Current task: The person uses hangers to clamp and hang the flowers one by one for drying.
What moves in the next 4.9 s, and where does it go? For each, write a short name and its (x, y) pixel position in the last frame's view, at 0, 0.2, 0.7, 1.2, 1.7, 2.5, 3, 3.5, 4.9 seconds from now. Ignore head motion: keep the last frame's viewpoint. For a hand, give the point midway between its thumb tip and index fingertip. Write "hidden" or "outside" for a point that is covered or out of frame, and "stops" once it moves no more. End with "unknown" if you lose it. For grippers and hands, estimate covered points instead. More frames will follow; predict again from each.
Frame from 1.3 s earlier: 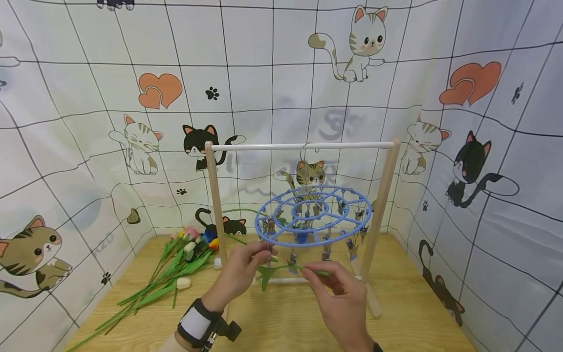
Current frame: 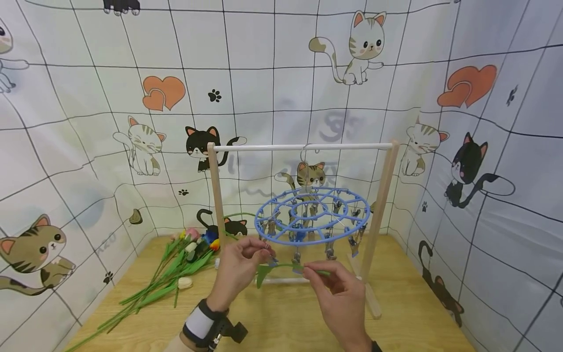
white tulip with green leaves: (276, 266) (274, 266) (275, 266) (277, 270) (268, 264) (291, 272) stops
white tulip with green leaves: (146, 300) (146, 300) (146, 300) (146, 300) (146, 300) (146, 300) (146, 300) (140, 305) (187, 290)
right hand: (312, 272) (311, 271) (306, 273) (303, 281) (303, 286) (309, 297) (310, 299) (296, 304) (270, 307)

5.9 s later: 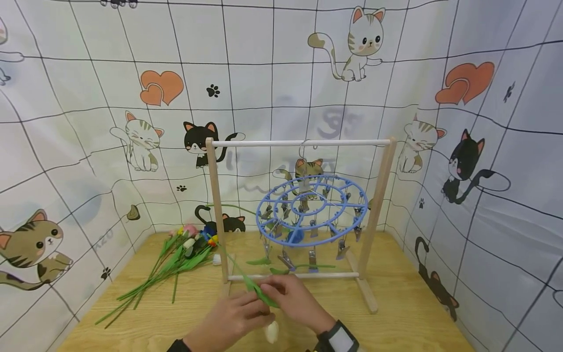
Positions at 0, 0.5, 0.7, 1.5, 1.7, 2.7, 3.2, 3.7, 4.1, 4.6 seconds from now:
white tulip with green leaves: (252, 286) (256, 283) (260, 281) (270, 291) (277, 289) (294, 277) (286, 276) (277, 274) (275, 274) (273, 268)
left hand: (272, 322) (271, 315) (256, 289) (267, 290) (280, 296) (294, 266) (287, 251) (281, 250) (278, 254) (275, 252)
right hand: (262, 287) (263, 289) (267, 288) (278, 294) (289, 294) (323, 275) unknown

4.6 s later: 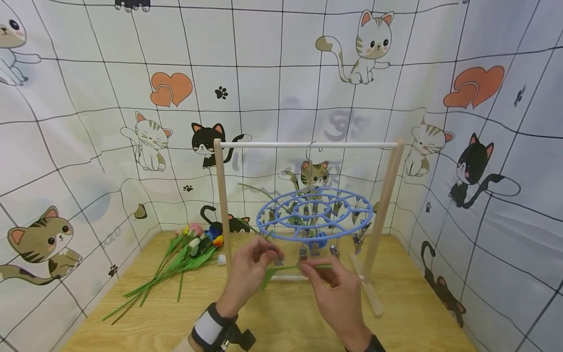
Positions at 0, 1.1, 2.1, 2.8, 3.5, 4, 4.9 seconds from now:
white tulip with green leaves: (280, 269) (286, 267) (274, 263) (274, 253) (351, 257) stops
left hand: (281, 253) (287, 253) (279, 247) (273, 241) (263, 250) (236, 265) (164, 280)
right hand: (309, 267) (307, 269) (305, 282) (309, 292) (307, 298) (293, 302) (263, 313)

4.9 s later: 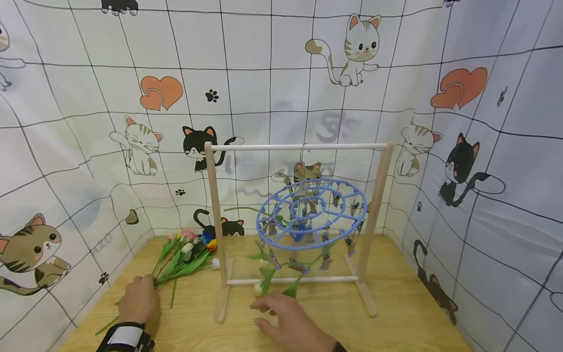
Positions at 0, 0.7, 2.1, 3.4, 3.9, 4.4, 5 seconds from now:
blue rose with dark leaves: (197, 249) (196, 250) (202, 259) (257, 291) (274, 288) (289, 286) (297, 283)
left hand: (156, 286) (164, 289) (206, 267) (271, 281) (278, 275) (293, 274) (298, 273)
right hand: (256, 316) (245, 321) (245, 294) (268, 283) (293, 279) (312, 274) (321, 271)

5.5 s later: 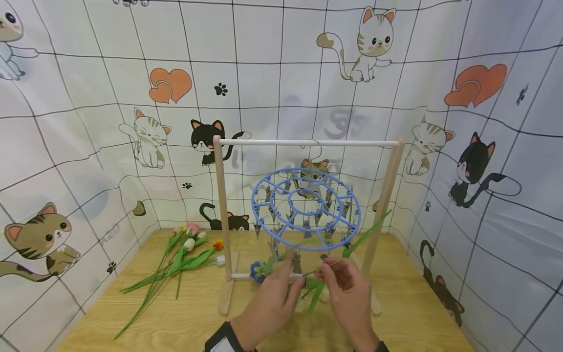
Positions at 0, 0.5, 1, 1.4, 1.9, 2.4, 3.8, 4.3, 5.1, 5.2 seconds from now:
blue rose with dark leaves: (304, 277) (299, 277) (294, 276) (293, 276) (291, 276) (292, 276) (288, 272) (291, 271) stops
left hand: (302, 265) (298, 261) (295, 256) (294, 257) (294, 256) (289, 258) (288, 257) (289, 256) (279, 271) (276, 270)

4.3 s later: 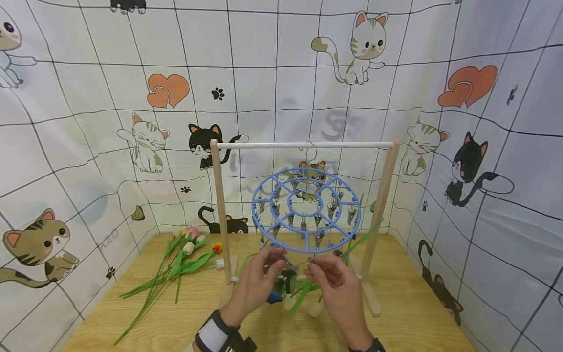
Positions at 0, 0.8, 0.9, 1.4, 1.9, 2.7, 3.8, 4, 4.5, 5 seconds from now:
white tulip with green leaves: (174, 270) (174, 270) (174, 270) (174, 270) (174, 270) (174, 270) (192, 264) (198, 263) (211, 260) (227, 267)
left hand: (287, 258) (278, 272) (275, 271) (251, 275) (208, 275) (160, 291) (193, 277) (204, 273) (226, 271) (242, 269)
right hand: (318, 266) (318, 275) (318, 276) (313, 287) (301, 295) (282, 301) (266, 303) (264, 303) (263, 306) (274, 295)

